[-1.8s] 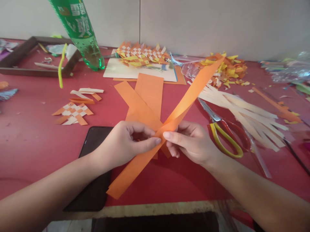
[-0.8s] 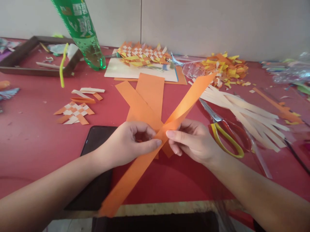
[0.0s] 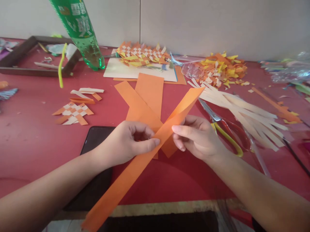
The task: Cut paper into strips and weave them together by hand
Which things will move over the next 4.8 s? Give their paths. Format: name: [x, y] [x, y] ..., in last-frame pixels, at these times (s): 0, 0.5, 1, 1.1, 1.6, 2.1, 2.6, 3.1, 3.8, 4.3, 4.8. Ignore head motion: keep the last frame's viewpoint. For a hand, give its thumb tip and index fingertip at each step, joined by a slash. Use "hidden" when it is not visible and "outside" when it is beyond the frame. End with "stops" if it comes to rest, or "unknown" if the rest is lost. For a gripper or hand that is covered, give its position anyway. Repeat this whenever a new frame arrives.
long orange paper strip: [148, 152] [142, 164] [138, 171] [140, 167] [133, 172] [131, 174] [140, 179] [142, 180] [171, 166] [187, 162] [196, 166]
left hand: [160, 141]/[150, 145] [160, 137]/[155, 144] [161, 141]/[152, 150] [161, 139]/[154, 146] [162, 140]/[157, 146] [161, 140]/[158, 141] [161, 146]/[167, 130] [160, 149]/[172, 126] [164, 158]/[166, 111] [145, 109]/[143, 122] [156, 121]/[147, 123]
right hand: [171, 128]/[178, 133] [164, 137]/[170, 142] [170, 127]/[177, 134] [169, 129]/[176, 135] [167, 129]/[173, 136] [167, 128]/[172, 134] [168, 126]/[172, 132] [170, 124]/[175, 129] [172, 120]/[178, 124] [180, 114]/[181, 114] [167, 132]/[169, 135]

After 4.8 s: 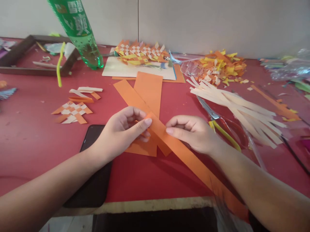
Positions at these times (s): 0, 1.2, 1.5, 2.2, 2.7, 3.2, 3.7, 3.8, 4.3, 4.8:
long orange paper strip: [194, 163] [185, 175] [185, 176] [182, 173] [171, 151] [159, 136] [149, 128] [148, 123] [125, 106] [158, 140]
left hand: [154, 119]/[146, 121] [160, 136]/[157, 138] [160, 136]/[157, 139] [151, 120]/[147, 124] [152, 117]/[144, 120] [153, 118]/[148, 126] [164, 138]/[158, 143] [162, 135]/[157, 142] [121, 93]/[113, 103] [162, 145]/[162, 140]
right hand: [166, 130]/[167, 133] [161, 135]/[165, 137] [162, 134]/[164, 137] [162, 134]/[167, 136] [164, 133]/[168, 134] [162, 134]/[167, 136] [164, 135]/[168, 136] [163, 135]/[167, 137] [172, 132]/[175, 133] [164, 124]/[161, 125]

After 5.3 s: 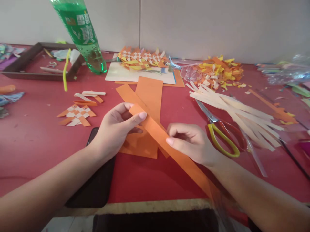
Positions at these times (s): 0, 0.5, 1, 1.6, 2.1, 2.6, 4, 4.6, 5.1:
long orange paper strip: [174, 148] [180, 169] [177, 181] [179, 172] [183, 174] [183, 174] [183, 171] [192, 172] [184, 167]
left hand: [148, 115]/[141, 112] [159, 134]/[161, 119] [159, 140]/[160, 120] [161, 138]/[152, 132] [163, 139]/[159, 138] [163, 136]/[159, 140] [159, 129]/[157, 135] [168, 115]/[161, 120] [167, 118]/[158, 122]
right hand: [166, 138]/[177, 146] [164, 135]/[158, 137] [162, 141]/[168, 142] [164, 134]/[168, 134] [161, 132]/[162, 132] [160, 132]/[163, 134] [161, 130]/[164, 131] [171, 116]/[170, 116] [167, 119]/[169, 122]

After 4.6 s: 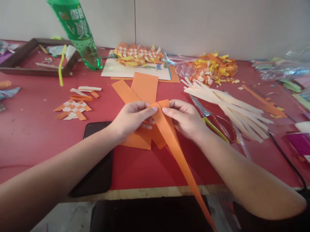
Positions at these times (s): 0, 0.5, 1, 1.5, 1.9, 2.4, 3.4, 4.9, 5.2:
long orange paper strip: [181, 160] [174, 155] [173, 153] [173, 153] [174, 152] [173, 148] [170, 147] [163, 142] [160, 141]
left hand: [160, 107]/[154, 113] [159, 110]/[151, 115] [157, 109]/[150, 114] [159, 112]/[155, 116] [157, 111]/[154, 115] [160, 113]/[156, 118] [160, 113]/[155, 119] [157, 109]/[151, 117] [160, 114]/[157, 120]
right hand: [163, 109]/[162, 109] [159, 111]/[162, 115] [160, 111]/[163, 114] [160, 110]/[163, 114] [161, 110]/[164, 115] [162, 108]/[165, 112] [163, 108]/[167, 114] [162, 111]/[166, 118] [163, 112]/[163, 119]

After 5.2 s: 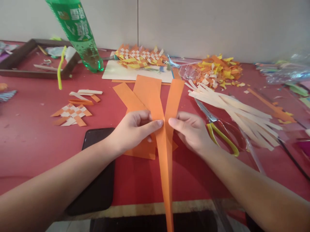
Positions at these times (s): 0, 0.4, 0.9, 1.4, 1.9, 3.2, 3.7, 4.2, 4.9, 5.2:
long orange paper strip: [166, 151] [167, 149] [163, 148] [165, 145] [168, 143] [167, 134] [165, 129] [165, 126] [158, 116] [158, 116]
left hand: [166, 122]/[162, 127] [166, 120]/[161, 126] [163, 118]/[156, 126] [167, 123]/[162, 128] [163, 117]/[157, 125] [167, 125]/[164, 131] [174, 134]/[163, 144] [168, 125]/[164, 133] [168, 127]/[163, 132] [167, 126]/[167, 128]
right hand: [169, 119]/[168, 126] [168, 118]/[167, 122] [165, 122]/[171, 131] [169, 119]/[173, 130] [169, 116]/[177, 129] [168, 122]/[174, 131] [170, 118]/[177, 130] [169, 120]/[176, 131] [168, 123]/[173, 132] [168, 123]/[173, 132]

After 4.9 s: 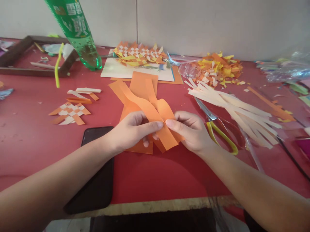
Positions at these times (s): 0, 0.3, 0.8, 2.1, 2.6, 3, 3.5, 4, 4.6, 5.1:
long orange paper strip: [157, 115] [157, 115] [153, 116] [153, 91] [169, 115] [183, 125] [199, 129] [186, 125] [180, 122] [186, 120]
left hand: [168, 125]/[163, 131] [166, 125]/[166, 127] [172, 135]/[167, 139] [119, 78]/[114, 83] [142, 110]/[138, 106] [157, 125]/[157, 123] [152, 123]/[152, 122] [160, 131]/[160, 124] [159, 124]/[155, 125] [158, 121]/[150, 120]
right hand: [167, 121]/[173, 130] [167, 122]/[173, 130] [170, 119]/[174, 129] [199, 104]/[195, 111] [211, 110]/[216, 111] [158, 133]/[158, 130] [160, 129]/[157, 130] [168, 128]/[163, 130] [169, 128]/[166, 129] [157, 131]/[157, 133]

